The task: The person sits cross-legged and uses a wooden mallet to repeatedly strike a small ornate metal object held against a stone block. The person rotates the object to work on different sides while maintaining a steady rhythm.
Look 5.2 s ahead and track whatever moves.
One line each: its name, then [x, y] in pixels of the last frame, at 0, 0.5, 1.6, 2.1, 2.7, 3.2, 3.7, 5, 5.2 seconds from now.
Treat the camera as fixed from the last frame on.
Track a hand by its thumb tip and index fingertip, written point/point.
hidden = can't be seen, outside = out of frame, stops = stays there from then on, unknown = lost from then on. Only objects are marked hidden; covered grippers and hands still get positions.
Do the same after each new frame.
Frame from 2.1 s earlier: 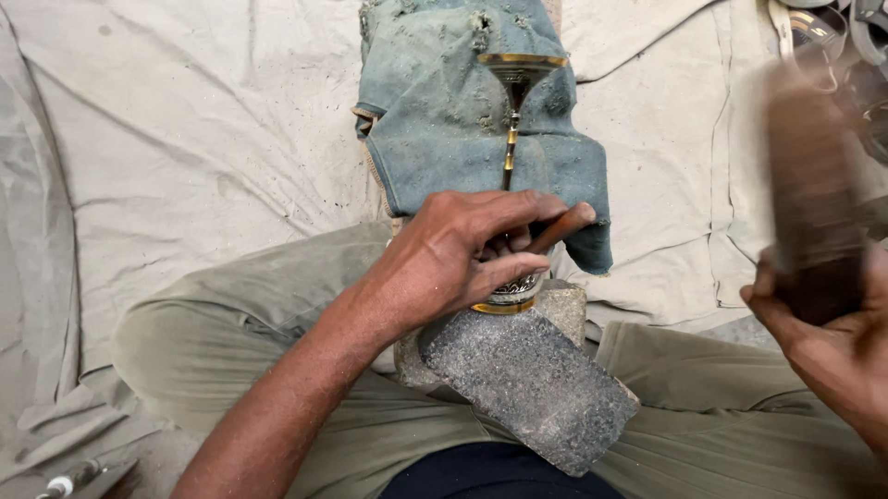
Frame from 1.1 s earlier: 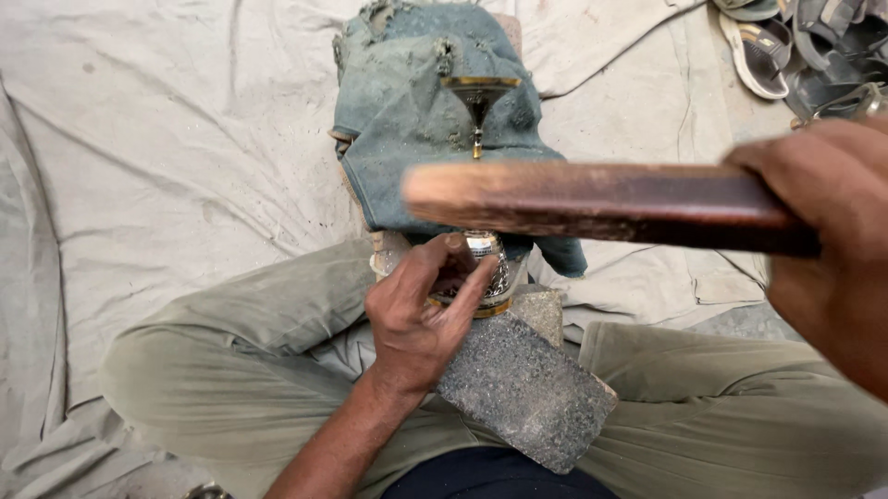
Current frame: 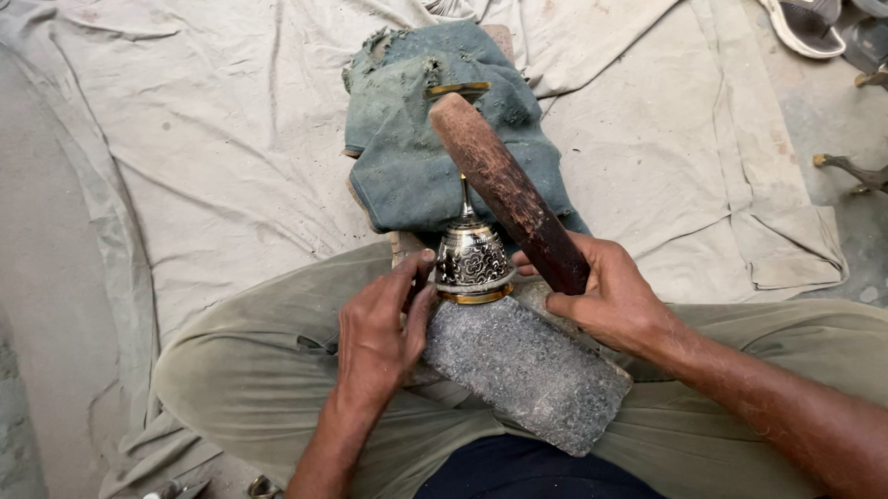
wooden mallet stick: [516, 198] [510, 208] [542, 181] [740, 223] [733, 254] [728, 291] [699, 295] [811, 314] [744, 308]
small brown-handled chisel: [420, 273] [427, 296] [425, 283] [482, 245] [543, 263] [543, 268] [544, 269] [544, 262] [539, 258]
engraved metal goblet: [468, 211] [468, 216] [456, 201] [453, 193] stops
left hand: [435, 288]/[427, 250] [444, 304]/[435, 275] [454, 294]/[450, 261] [492, 281]/[481, 224] [528, 291]/[556, 244] [524, 291]/[557, 243] [528, 293]/[555, 260] [524, 295]/[553, 242] [524, 290]/[551, 241]
right hand: [553, 305]/[521, 258] [543, 302]/[517, 260] [542, 274]/[560, 243] [653, 290]/[668, 257] [674, 330]/[687, 317] [675, 338]/[692, 326] [673, 330]/[690, 325] [710, 376]/[732, 354] [686, 380]/[706, 348]

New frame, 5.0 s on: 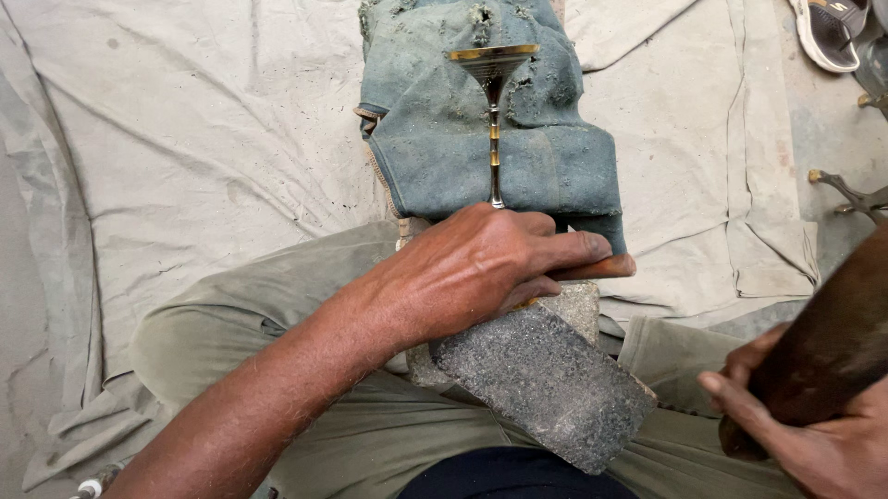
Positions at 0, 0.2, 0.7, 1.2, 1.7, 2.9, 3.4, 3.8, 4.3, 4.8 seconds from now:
wooden mallet stick: [826, 340] [760, 327] [711, 358] [775, 320] [874, 278] [673, 213] [723, 213] [743, 196] [725, 238] [859, 232]
small brown-handled chisel: [586, 269] [583, 265] [583, 275] [529, 246] [513, 245] [543, 238] [549, 238] [557, 240] [566, 248] [572, 249]
left hand: [557, 303]/[599, 247] [559, 297]/[600, 247] [558, 290]/[601, 259] [530, 287]/[548, 226] [522, 275]/[513, 222] [537, 269]/[540, 208] [539, 271]/[547, 212] [542, 277]/[557, 221] [553, 281]/[576, 218] [556, 286]/[583, 225]
right hand: [712, 389]/[738, 370] [690, 392]/[715, 362] [691, 397]/[705, 378] [704, 387]/[714, 350] [789, 277]/[802, 266] [732, 275]/[736, 219] [750, 283]/[748, 233] [735, 274]/[745, 229] [739, 290]/[750, 258] [748, 299]/[758, 264]

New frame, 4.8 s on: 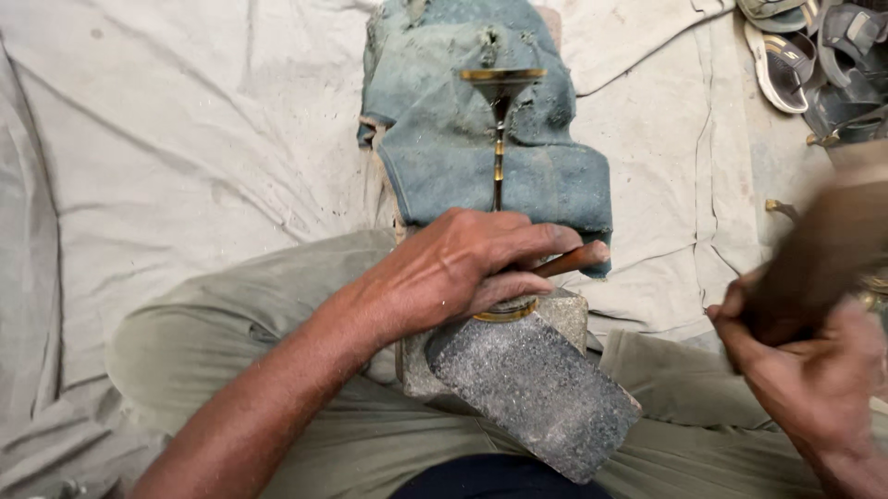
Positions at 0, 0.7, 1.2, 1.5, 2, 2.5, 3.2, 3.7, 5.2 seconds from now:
wooden mallet stick: [819, 256] [824, 298] [741, 287] [812, 321] [775, 276] [688, 144] [636, 183] [774, 114] [800, 271]
small brown-handled chisel: [565, 263] [566, 265] [566, 269] [569, 272] [503, 229] [473, 231] [505, 235] [481, 206] [580, 252]
left hand: [548, 298]/[575, 241] [551, 299]/[578, 245] [548, 302]/[574, 249] [554, 299]/[586, 249] [509, 269]/[515, 203] [501, 263]/[475, 206] [520, 267]/[510, 209] [503, 247]/[486, 185] [564, 290]/[600, 235]
right hand: [721, 316]/[730, 283] [718, 316]/[729, 303] [706, 323]/[725, 299] [708, 321]/[729, 308] [715, 298]/[744, 266] [736, 238]/[751, 181] [743, 229]/[735, 183] [709, 245]/[734, 226] [725, 328]/[744, 313]

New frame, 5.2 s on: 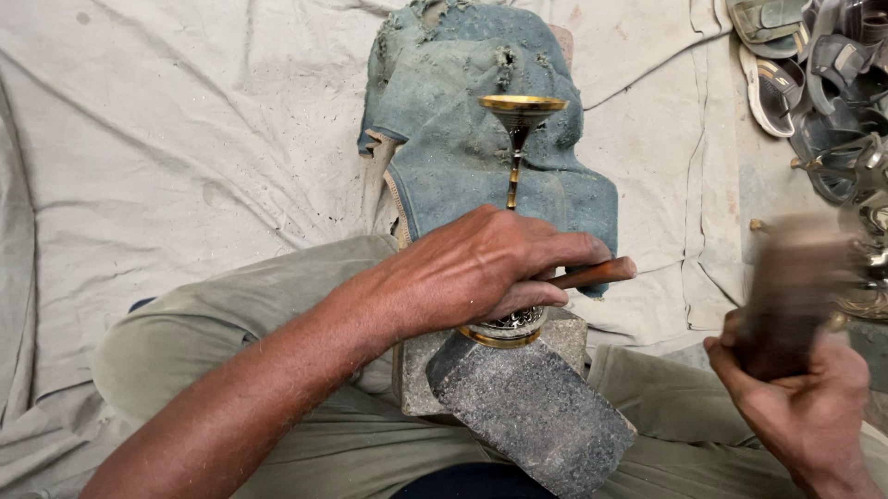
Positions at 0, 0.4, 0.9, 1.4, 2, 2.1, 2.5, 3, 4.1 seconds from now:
wooden mallet stick: [791, 298] [801, 310] [825, 347] [832, 370] [710, 344] [822, 369] [704, 349] [827, 405] [619, 133]
small brown-handled chisel: [586, 276] [589, 281] [592, 289] [595, 298] [595, 303] [598, 301] [596, 306] [599, 306] [482, 246]
left hand: [568, 313]/[606, 260] [571, 313]/[599, 270] [569, 318]/[605, 276] [573, 323]/[620, 285] [566, 328]/[625, 288] [569, 328]/[622, 289] [569, 328]/[623, 290] [571, 329]/[625, 295] [509, 268]/[484, 221]
right hand: [716, 350]/[735, 336] [716, 348]/[734, 335] [708, 351]/[730, 343] [703, 351]/[730, 345] [695, 360]/[723, 351] [708, 359]/[733, 352] [694, 361]/[723, 360] [700, 357]/[736, 350] [724, 236]/[720, 154]

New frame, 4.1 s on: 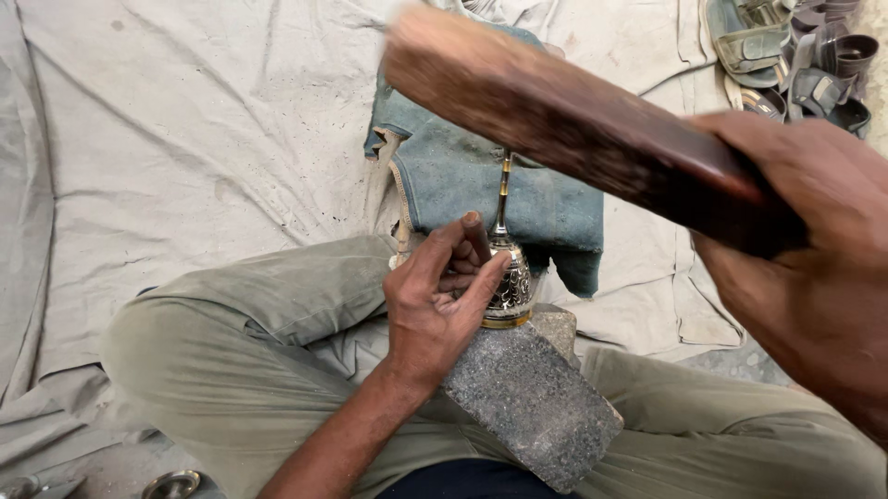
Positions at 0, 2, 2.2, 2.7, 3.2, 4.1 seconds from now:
wooden mallet stick: [604, 136] hidden hidden hidden hidden [743, 246]
small brown-handled chisel: [479, 241] hidden hidden hidden [381, 362] [509, 236]
left hand: [504, 263]/[481, 218] [545, 465]/[548, 439] [526, 473]/[535, 448] [481, 411]/[475, 401] [396, 374]/[374, 352] [508, 277]/[517, 212]

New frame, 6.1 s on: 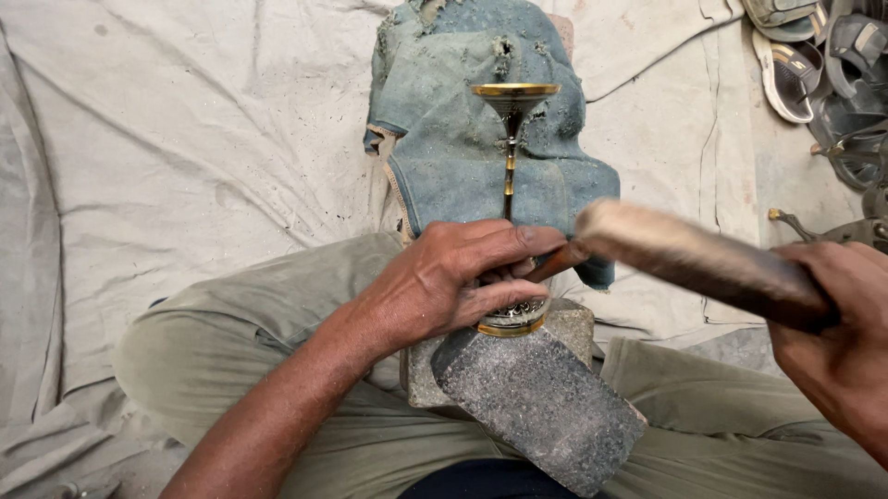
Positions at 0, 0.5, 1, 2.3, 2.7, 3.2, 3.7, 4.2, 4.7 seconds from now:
wooden mallet stick: [710, 263] [782, 256] [873, 276] [846, 305] [731, 302] [843, 324] [736, 229] [726, 243] [736, 205]
small brown-handled chisel: [552, 263] [559, 267] [565, 273] [569, 278] [572, 280] [568, 232] [568, 238] [569, 248] [533, 234]
left hand: [540, 298]/[559, 237] [546, 304]/[576, 242] [547, 310]/[581, 251] [552, 310]/[596, 255] [552, 310]/[594, 257] [550, 277]/[577, 207] [552, 278]/[583, 214] [546, 292]/[575, 225] [531, 275]/[540, 212]
right hand: [766, 303]/[773, 267] [777, 312]/[780, 274] [767, 314]/[788, 304] [757, 324]/[779, 309] [752, 323]/[779, 301] [736, 319]/[766, 308] [706, 296]/[718, 274] [717, 295]/[729, 272] [711, 292]/[720, 274]

